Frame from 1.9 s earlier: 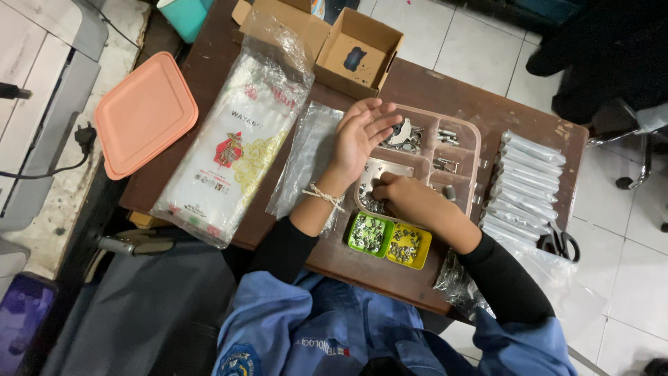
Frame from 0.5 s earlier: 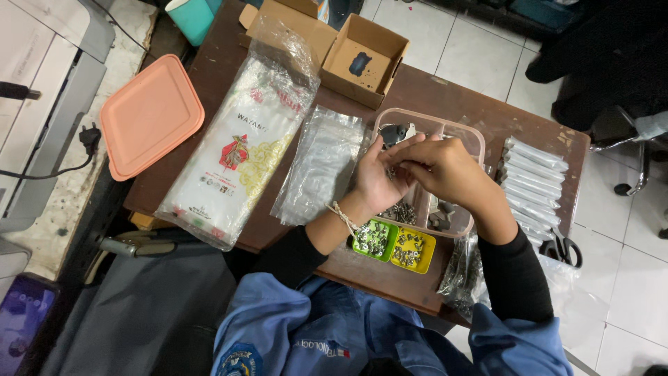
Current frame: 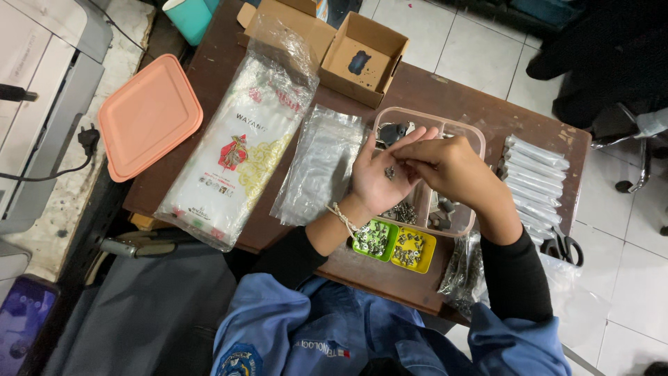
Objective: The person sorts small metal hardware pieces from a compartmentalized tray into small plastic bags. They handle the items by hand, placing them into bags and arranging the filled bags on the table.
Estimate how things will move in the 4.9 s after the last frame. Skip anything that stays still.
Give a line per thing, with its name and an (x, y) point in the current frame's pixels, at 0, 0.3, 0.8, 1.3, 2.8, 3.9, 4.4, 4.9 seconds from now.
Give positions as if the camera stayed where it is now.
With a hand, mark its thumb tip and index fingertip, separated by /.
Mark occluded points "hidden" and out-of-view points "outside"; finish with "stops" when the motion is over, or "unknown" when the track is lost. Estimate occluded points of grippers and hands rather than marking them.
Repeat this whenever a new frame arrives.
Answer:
handful of small metal pieces: (389, 172) (389, 172) (389, 173) (391, 174) (390, 174) (378, 165) hidden hidden
left hand: (372, 132)/(421, 130) (375, 132)/(419, 127) (373, 132)/(420, 125) (370, 133)/(421, 128) (367, 133)/(422, 127) (354, 125)/(404, 112) (409, 176)/(398, 211) (453, 255)/(464, 272)
right hand: (412, 165)/(397, 159) (395, 161)/(386, 153) (425, 174)/(405, 176) (424, 167)/(401, 170) (415, 170)/(393, 171) (430, 179)/(419, 173) (424, 193)/(424, 189) (479, 225)/(480, 221)

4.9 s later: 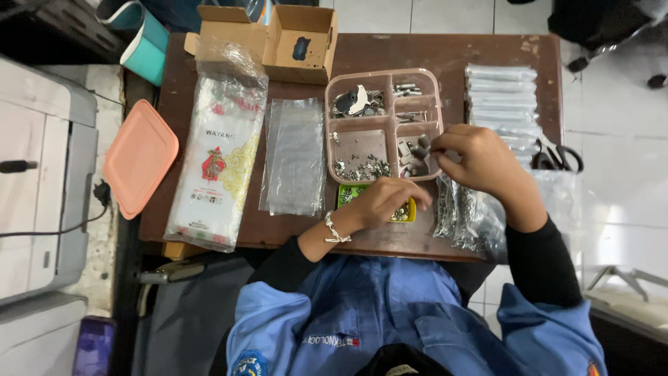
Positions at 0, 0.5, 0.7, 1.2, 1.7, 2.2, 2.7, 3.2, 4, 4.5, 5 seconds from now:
small yellow square tray: (405, 211) (405, 211) (395, 204) (394, 203) (398, 206) (403, 213) (399, 214) (411, 219) (397, 234) (394, 232) (392, 232)
small green square tray: (350, 196) (350, 196) (350, 196) (350, 196) (357, 206) (359, 206) (357, 207) (356, 207) (356, 200) stops
left hand: (409, 190)/(430, 205) (400, 207)/(434, 191) (388, 196)/(415, 184) (346, 190)/(361, 182) (351, 229)/(347, 224) (350, 228)/(353, 205) (345, 225)/(350, 223) (346, 227)/(349, 216) (399, 248)/(399, 208) (397, 251)/(386, 201) (396, 253)/(382, 197)
right hand: (435, 156)/(434, 153) (446, 197)/(445, 193) (415, 208)/(415, 199) (424, 197)/(423, 189) (418, 224)/(415, 217) (416, 228)/(416, 224) (413, 226)/(417, 227) (414, 234)/(417, 203) (400, 251)/(392, 205) (416, 220)/(408, 219) (416, 223)/(412, 219)

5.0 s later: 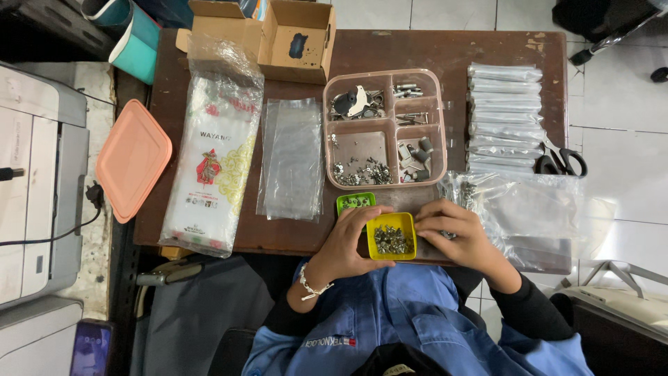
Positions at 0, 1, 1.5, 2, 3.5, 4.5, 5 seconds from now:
small yellow square tray: (391, 236) (385, 225) (393, 230) (439, 200) (413, 197) (391, 178) (384, 145)
small clear plastic bag: hidden hidden hidden hidden (258, 152) (257, 153) (282, 156)
left hand: (396, 264)/(383, 207) (391, 254)/(369, 193) (398, 259)/(380, 199) (395, 256)/(374, 191) (295, 179)/(297, 176) (301, 177)/(297, 166) (352, 179)/(344, 168)
right hand: (417, 233)/(413, 229) (459, 164)/(453, 160) (465, 160)/(466, 138) (456, 197)/(449, 170) (420, 195)/(411, 173) (415, 171)/(393, 145) (408, 144)/(396, 115)

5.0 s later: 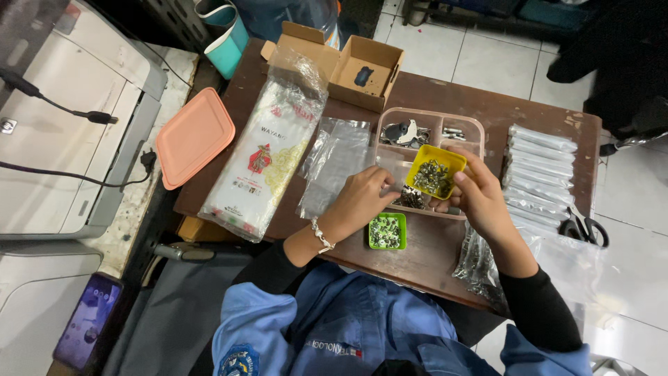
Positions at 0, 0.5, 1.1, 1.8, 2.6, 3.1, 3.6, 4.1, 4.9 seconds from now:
small yellow square tray: (435, 172) (433, 163) (527, 140) (482, 136) (452, 129) (486, 123) (433, 236) stops
small clear plastic bag: (339, 162) (347, 162) (453, 135) (389, 143) (381, 144) (397, 156) (437, 133) (495, 144) (474, 142)
left hand: (396, 197)/(392, 185) (405, 190)/(399, 176) (437, 153)/(464, 152) (442, 161)/(456, 140) (445, 167)/(448, 148) (437, 163)/(443, 128) (436, 146)/(436, 96) (416, 153)/(429, 154) (480, 202)/(477, 207)
right hand: (458, 175)/(451, 149) (443, 165)/(447, 138) (552, 145)/(554, 119) (484, 135)/(494, 110) (441, 146)/(452, 117) (501, 129)/(495, 97) (449, 229)/(460, 230) (481, 148)/(466, 143) (477, 151)/(462, 161)

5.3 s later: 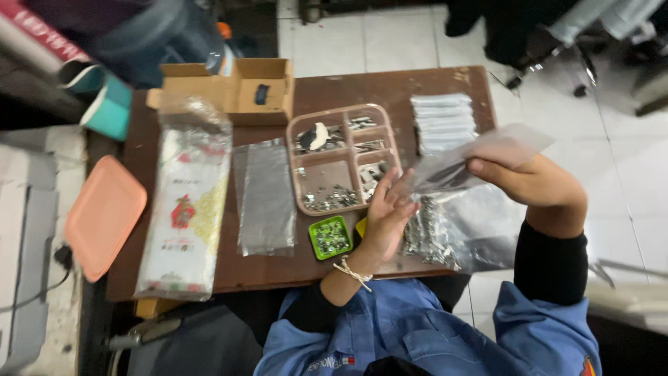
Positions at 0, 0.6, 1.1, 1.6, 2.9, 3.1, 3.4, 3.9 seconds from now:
small clear plastic bag: (470, 162) (479, 213) (470, 215) stops
small clear plastic bag: (264, 196) (264, 196) (264, 196) (265, 194) (252, 217) (276, 212) (249, 180) (287, 195)
left hand: (411, 206)/(397, 171) (444, 209)/(438, 175) (328, 214)/(326, 199) (269, 236)/(269, 223) (238, 224)/(240, 221) (249, 229)/(243, 236) (192, 201)/(162, 189) (278, 209)/(280, 204)
right hand: (470, 165)/(456, 171) (522, 224)/(540, 210) (502, 206)/(510, 189) (353, 218)/(347, 216) (297, 206)/(278, 156) (281, 202)/(267, 192) (277, 179)/(282, 191) (260, 184)/(270, 188)

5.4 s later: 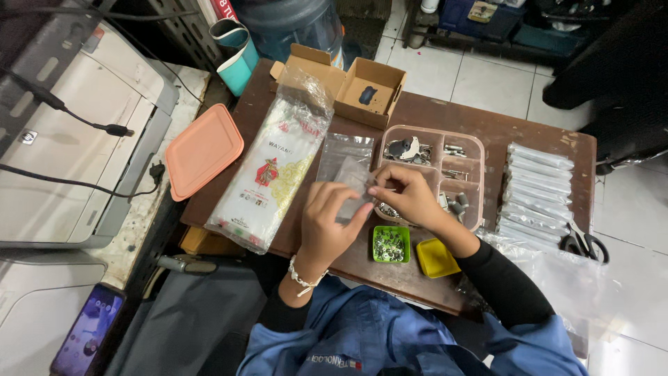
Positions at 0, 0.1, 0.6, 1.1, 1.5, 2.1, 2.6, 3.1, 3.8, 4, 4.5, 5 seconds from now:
small green square tray: (391, 244) (391, 244) (391, 244) (391, 244) (391, 244) (388, 240) (415, 221) (405, 189) (377, 165) (371, 164) (392, 172) (370, 243)
small clear plastic bag: (355, 183) (358, 183) (360, 195) (354, 194) (351, 197) (343, 178) (342, 173) (343, 181) (330, 187) (331, 189) (332, 186) (336, 171)
left hand: (372, 203)/(358, 198) (376, 203)/(364, 195) (368, 206)/(362, 193) (349, 199)/(349, 198) (358, 191)/(348, 196) (358, 207)/(372, 193) (374, 208)/(386, 188) (385, 204)/(390, 178) (377, 193)/(368, 161) (375, 194)/(366, 165) (363, 189)/(351, 157) (339, 169)/(317, 141)
right hand: (369, 191)/(379, 192) (371, 192)/(380, 192) (370, 201)/(378, 200) (367, 199)/(374, 198) (365, 193)/(372, 186) (399, 264)/(404, 250) (416, 244)/(424, 240) (412, 209)/(416, 174) (397, 187)/(362, 156) (390, 186)/(354, 157) (404, 198)/(404, 176) (386, 262)/(385, 247)

